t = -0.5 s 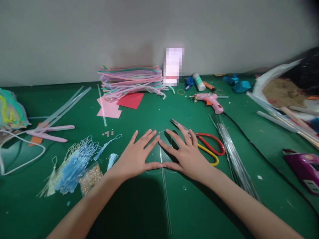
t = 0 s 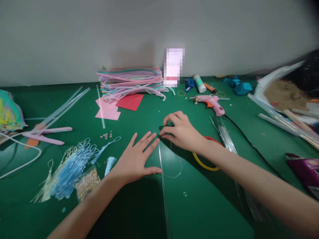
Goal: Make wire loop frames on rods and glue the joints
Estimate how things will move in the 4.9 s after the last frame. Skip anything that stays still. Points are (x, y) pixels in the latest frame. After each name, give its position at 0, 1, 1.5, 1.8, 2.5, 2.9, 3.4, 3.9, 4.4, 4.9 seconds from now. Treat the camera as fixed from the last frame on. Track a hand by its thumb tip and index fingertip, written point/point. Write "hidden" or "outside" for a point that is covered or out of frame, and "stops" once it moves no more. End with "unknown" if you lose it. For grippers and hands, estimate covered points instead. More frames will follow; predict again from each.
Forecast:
right hand: (162, 136)/(161, 136) (153, 144)/(159, 144) (154, 142)/(159, 142) (169, 135)/(164, 136) (167, 136)/(162, 134) (168, 135)/(163, 134) (167, 134)/(164, 133) (171, 144)/(168, 143) (175, 167)/(168, 166) (171, 165)/(166, 165)

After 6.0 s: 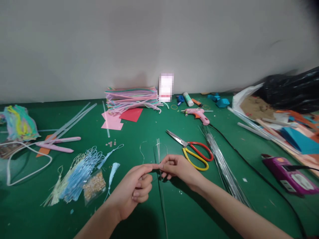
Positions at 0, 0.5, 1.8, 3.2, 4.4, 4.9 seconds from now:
bunch of thin metal rods: (161, 185) (168, 167) (172, 168) (163, 159) (162, 154) (163, 161)
left hand: (152, 168)/(161, 166) (158, 180)/(158, 183) (172, 207)/(174, 208) (159, 177)/(161, 192) (161, 176)/(174, 181) (165, 209)/(173, 220)
right hand: (157, 166)/(160, 167) (166, 156)/(166, 157) (183, 195)/(177, 182) (177, 163)/(172, 123) (172, 168)/(166, 145) unknown

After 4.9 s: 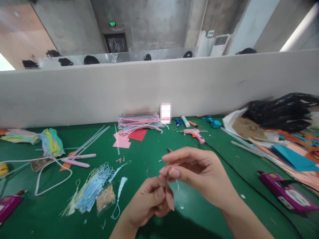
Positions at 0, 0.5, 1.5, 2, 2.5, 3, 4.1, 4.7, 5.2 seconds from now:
bunch of thin metal rods: (165, 174) (165, 167) (166, 164) (196, 143) (191, 144) (219, 139) (165, 134) (162, 135) (158, 137)
bundle of pastel multicolor pipe cleaners: (139, 117) (139, 117) (139, 117) (139, 115) (139, 117) (147, 138) (149, 152) stops
left hand: (163, 191)/(170, 205) (163, 177)/(168, 190) (162, 174)/(165, 192) (146, 121)/(145, 116) (147, 119)/(147, 115) (145, 141)/(152, 141) (141, 160)/(150, 160) (144, 158)/(154, 157) (146, 157)/(155, 157)
right hand: (168, 173)/(165, 164) (167, 158)/(167, 157) (168, 158)/(169, 159) (198, 139)/(199, 141) (193, 140)/(194, 142) (229, 126)/(235, 129) (168, 133)/(169, 133) (166, 134)/(165, 135) (161, 137)/(161, 138)

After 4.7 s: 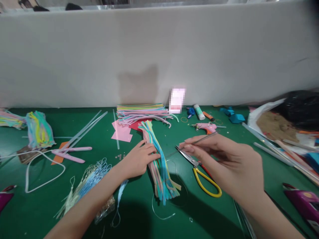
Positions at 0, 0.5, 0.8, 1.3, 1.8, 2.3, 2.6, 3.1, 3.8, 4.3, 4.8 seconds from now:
bunch of thin metal rods: (182, 148) (174, 149) (170, 149) (164, 150) (162, 151) (159, 152) (158, 152) (162, 142) (168, 137) (168, 138) (171, 136)
left hand: (148, 159)/(160, 158) (150, 158)/(161, 158) (154, 154)/(162, 148) (163, 155)/(166, 160) (157, 167)/(167, 157) (161, 165)/(168, 161) (165, 153)/(167, 142) (169, 135)/(175, 141) (169, 141)/(176, 145) (165, 141)/(169, 151) (170, 140)/(173, 141)
right hand: (188, 148)/(187, 149) (178, 150)/(179, 152) (173, 149)/(173, 152) (168, 152)/(162, 142) (164, 151)/(159, 153) (161, 155)/(157, 157) (170, 157)/(168, 138) (167, 139)/(159, 131) (172, 138)/(167, 133) (173, 141)/(168, 135) (176, 137)/(173, 134)

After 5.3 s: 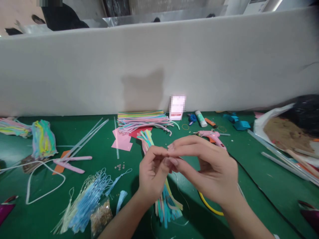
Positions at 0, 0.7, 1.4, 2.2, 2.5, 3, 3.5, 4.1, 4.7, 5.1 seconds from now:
bunch of thin metal rods: (168, 156) (170, 156) (78, 159) (133, 162) (138, 165) (173, 214) (169, 216) (169, 224) (172, 230) (152, 215)
bundle of pastel multicolor pipe cleaners: (166, 187) (166, 187) (155, 174) (141, 110) (139, 119) (145, 120) stops
left hand: (169, 158)/(170, 157) (170, 158)/(170, 160) (26, 129)/(35, 143) (133, 156)/(132, 167) (144, 165)/(138, 172) (178, 213)/(170, 220) (174, 210)/(168, 221) (182, 218)/(175, 229) (184, 227)/(177, 236) (173, 206)/(176, 210)
right hand: (173, 160)/(168, 156) (172, 158)/(171, 152) (154, 195)/(164, 164) (152, 120)/(150, 112) (152, 127)/(150, 123) (181, 210)/(180, 207) (176, 211)/(174, 209) (179, 218)/(179, 219) (182, 230)/(180, 228) (178, 204)/(177, 207)

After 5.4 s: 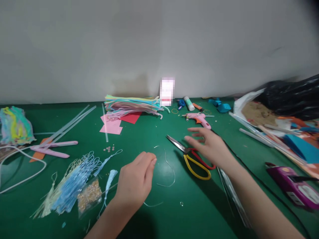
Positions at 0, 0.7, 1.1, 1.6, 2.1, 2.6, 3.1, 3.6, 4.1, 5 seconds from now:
bunch of thin metal rods: (137, 173) (132, 170) (127, 166) (130, 167) (130, 167) (132, 167) stops
pink hot glue gun: (199, 118) (200, 113) (201, 137) (194, 151) (197, 151) stops
left hand: (153, 161)/(159, 164) (148, 158)/(152, 161) (144, 156)/(146, 156) (144, 160)/(150, 157) (145, 161)/(151, 156) (146, 162)/(152, 157) (146, 162)/(153, 157) (146, 160)/(152, 159) (147, 163)/(153, 159) (148, 162)/(153, 159)
right hand: (188, 136)/(189, 129) (197, 117)/(202, 117) (187, 144)/(198, 155) (183, 156)/(192, 170) (184, 155)/(182, 150) (184, 154)/(182, 150) (184, 155)/(183, 152) (184, 154)/(182, 150) (185, 155)/(183, 148) (185, 154)/(184, 146)

